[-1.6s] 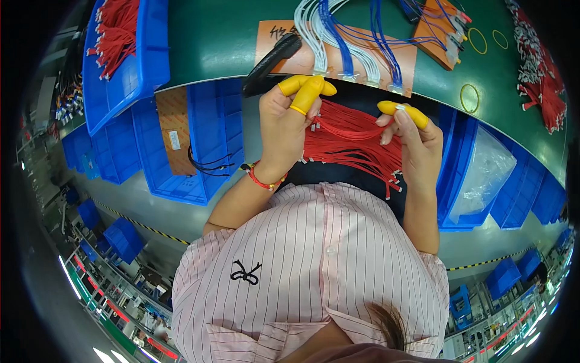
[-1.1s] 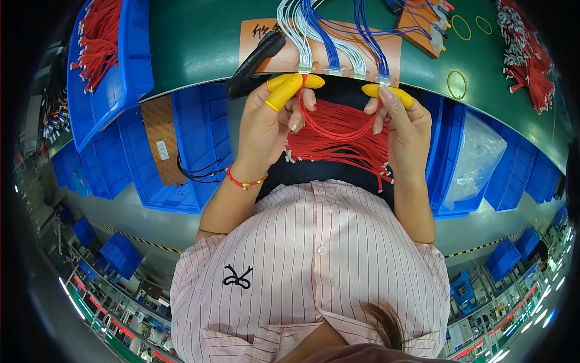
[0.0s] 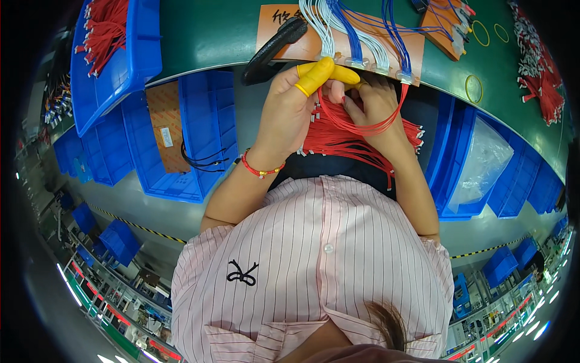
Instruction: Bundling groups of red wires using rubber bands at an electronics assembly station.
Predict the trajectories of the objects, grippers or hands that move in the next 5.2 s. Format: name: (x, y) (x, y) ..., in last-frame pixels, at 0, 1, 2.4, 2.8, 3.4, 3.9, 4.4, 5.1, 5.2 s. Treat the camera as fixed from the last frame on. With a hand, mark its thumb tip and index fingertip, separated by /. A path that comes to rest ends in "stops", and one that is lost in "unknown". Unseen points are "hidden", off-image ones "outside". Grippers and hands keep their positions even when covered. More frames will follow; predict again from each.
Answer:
bunch of red wires with white connectors: hidden (307, 78) (299, 84) (305, 77) (329, 136) (334, 106) (300, 77) (295, 76) (291, 81)
red wire with white connectors: hidden (362, 109) (357, 140) (362, 136) (354, 192) hidden hidden hidden hidden
red wire with white connectors: hidden hidden hidden hidden (363, 105) (372, 119) (375, 113) (356, 132) (355, 133)
left hand: (320, 64)/(346, 76) (314, 76)/(333, 88) (308, 73)/(336, 79) (314, 63)/(341, 75) (336, 129)/(345, 150) (353, 101)/(369, 98) (316, 73)/(335, 82) (308, 68)/(336, 75) (302, 71)/(334, 78)
right hand: (346, 99)/(353, 92) (401, 117)/(396, 108) (422, 86)/(394, 83) (384, 94)/(370, 89) (366, 99)/(362, 92) (367, 113)/(379, 82) (426, 127)/(418, 116) (405, 91)/(385, 90) (405, 90)/(385, 90)

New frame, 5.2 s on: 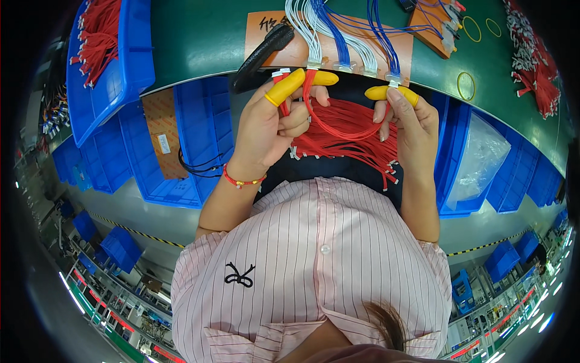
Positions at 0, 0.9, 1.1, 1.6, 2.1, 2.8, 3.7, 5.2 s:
bunch of red wires with white connectors: (281, 87) (292, 78) (293, 79) (310, 119) (310, 119) (288, 90) (276, 104) (319, 138)
red wire with white connectors: hidden hidden hidden (350, 99) (352, 110) (353, 128) (351, 136) (349, 210)
left hand: (291, 77)/(324, 82) (306, 68)/(334, 78) (305, 68)/(330, 81) (319, 111)/(317, 144) (330, 111)/(349, 105) (311, 78)/(320, 76) (285, 90)/(317, 89) (324, 126)/(327, 153)
right hand: (396, 91)/(375, 91) (402, 94)/(377, 89) (346, 101)/(344, 91) (355, 97)/(353, 95) (358, 111)/(363, 100) (404, 118)/(391, 107) (399, 91)/(377, 94) (364, 110)/(363, 102)

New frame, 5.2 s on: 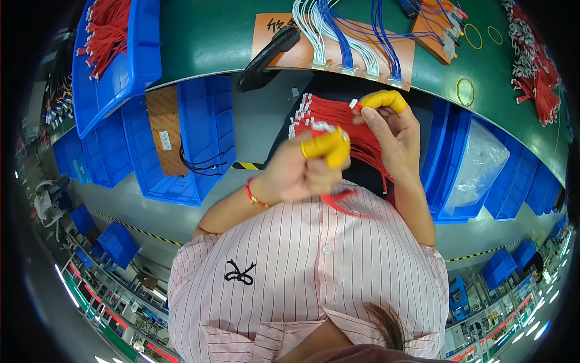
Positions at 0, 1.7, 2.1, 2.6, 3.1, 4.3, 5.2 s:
bunch of red wires with white connectors: (321, 138) (281, 102) (284, 91) (298, 90) (307, 123) (287, 90) (297, 86)
red wire with white connectors: (362, 111) (351, 138) (352, 138) (355, 138) hidden hidden hidden
red wire with white connectors: hidden hidden hidden hidden (362, 111) (350, 135) (357, 136)
left hand: (327, 126)/(329, 152) (291, 89)/(322, 88) (300, 77)/(330, 87) (320, 78)/(337, 94) (327, 121)/(344, 122) (303, 79)/(329, 84) (311, 69)/(336, 84)
right hand: (365, 112)/(365, 104) (400, 94)/(383, 90) (402, 92)/(380, 93) (337, 102)/(344, 93) (359, 116)/(370, 113) (397, 96)/(385, 89) (334, 109)/(336, 99)

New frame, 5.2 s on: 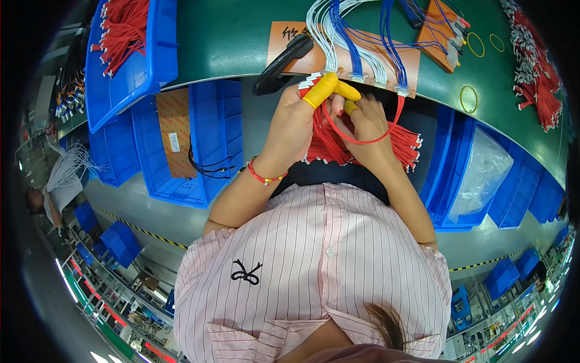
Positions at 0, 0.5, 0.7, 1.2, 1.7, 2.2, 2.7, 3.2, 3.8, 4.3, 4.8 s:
bunch of red wires with white connectors: (309, 93) (327, 147) (315, 124) (304, 100) (302, 94) (302, 94) (298, 97) (293, 103) (308, 88) (318, 132) (312, 109)
red wire with white connectors: (364, 142) (360, 212) hidden hidden hidden hidden hidden hidden hidden hidden hidden
red wire with white connectors: hidden (364, 112) (368, 114) (358, 128) (361, 148) (359, 143) (361, 143) (361, 148) (365, 144) hidden hidden
red wire with white connectors: hidden hidden hidden hidden hidden hidden hidden hidden hidden (359, 112) (354, 123)
left hand: (322, 77)/(345, 92) (336, 132)/(347, 154) (339, 118)/(352, 112) (323, 94)/(342, 98) (324, 88)/(334, 90) (323, 87)/(334, 90) (314, 87)/(337, 90) (305, 91)/(333, 93) (324, 81)/(345, 91) (325, 123)/(336, 144) (331, 104)/(352, 100)
right hand: (342, 116)/(345, 106) (367, 117)/(365, 110) (367, 119)/(368, 109) (375, 137)/(371, 125) (408, 135)/(399, 127) (402, 103)/(391, 100) (403, 102)/(392, 100) (410, 102)/(395, 98) (342, 113)/(344, 105) (362, 112)/(362, 111) (359, 131)/(358, 120)

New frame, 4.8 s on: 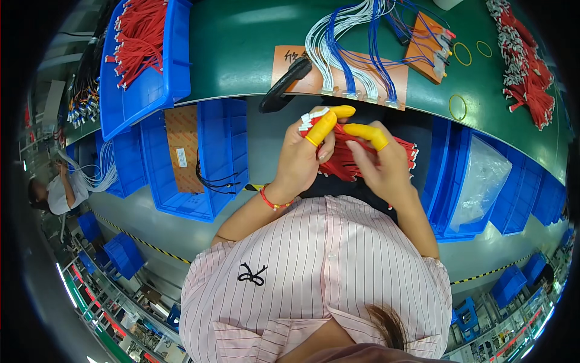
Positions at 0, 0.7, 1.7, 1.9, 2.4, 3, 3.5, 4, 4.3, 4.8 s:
bunch of red wires with white connectors: (312, 125) (304, 107) (295, 124) (294, 125) (309, 105) (330, 153) (327, 136) (303, 112) stops
red wire with white connectors: (350, 136) (349, 153) (354, 157) (355, 157) (359, 156) (373, 150) hidden hidden hidden hidden
red wire with white connectors: hidden hidden hidden hidden hidden (349, 121) (355, 140) (364, 136) (357, 156) (356, 156)
left hand: (328, 120)/(347, 115) (320, 101)/(336, 103) (304, 111)/(330, 112) (303, 111)/(329, 112) (323, 98)/(343, 103) (340, 141)/(349, 165) (341, 132)/(357, 117) (320, 107)/(333, 108) (323, 103)/(332, 101) (311, 104)/(335, 107)
right hand: (355, 144)/(354, 134) (389, 133)/(378, 126) (395, 115)/(383, 115) (398, 114)/(385, 114) (379, 123)/(370, 119) (354, 124)/(356, 120) (358, 138)/(360, 132) (404, 147)/(401, 137) (401, 145)/(392, 137) (396, 114)/(384, 114)

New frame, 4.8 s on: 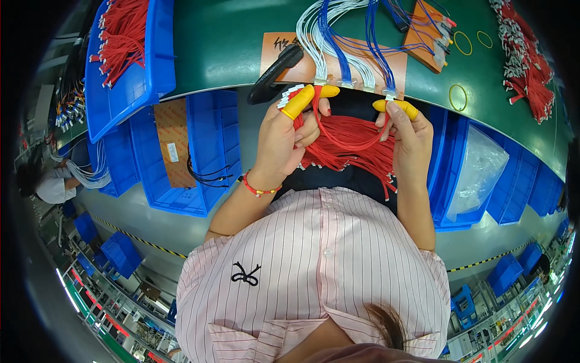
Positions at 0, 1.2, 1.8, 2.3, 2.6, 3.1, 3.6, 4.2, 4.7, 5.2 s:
bunch of red wires with white connectors: (291, 103) (303, 98) (321, 145) (300, 105) (295, 102) (295, 101) (295, 97) (284, 114) (293, 106) (302, 98)
red wire with white connectors: (352, 148) (355, 148) (347, 199) hidden hidden hidden hidden hidden hidden hidden
red wire with white connectors: hidden hidden (364, 126) (362, 130) (360, 140) (345, 137) (346, 141) (347, 146) (351, 148) (356, 147)
left hand: (304, 94)/(329, 96) (317, 90)/(337, 100) (337, 140)/(350, 148) (318, 101)/(333, 100) (316, 96)/(327, 95) (315, 95)/(326, 91) (313, 91)/(326, 88) (295, 104)/(314, 103) (303, 94)/(327, 98) (314, 91)/(332, 100)
right hand: (394, 104)/(381, 103) (329, 117)/(330, 106) (366, 126)/(365, 121) (400, 136)/(395, 128) (408, 155)/(404, 144) (388, 107)/(378, 103) (396, 104)/(384, 103) (397, 102)/(386, 101) (398, 100)/(383, 100) (389, 106)/(371, 105)

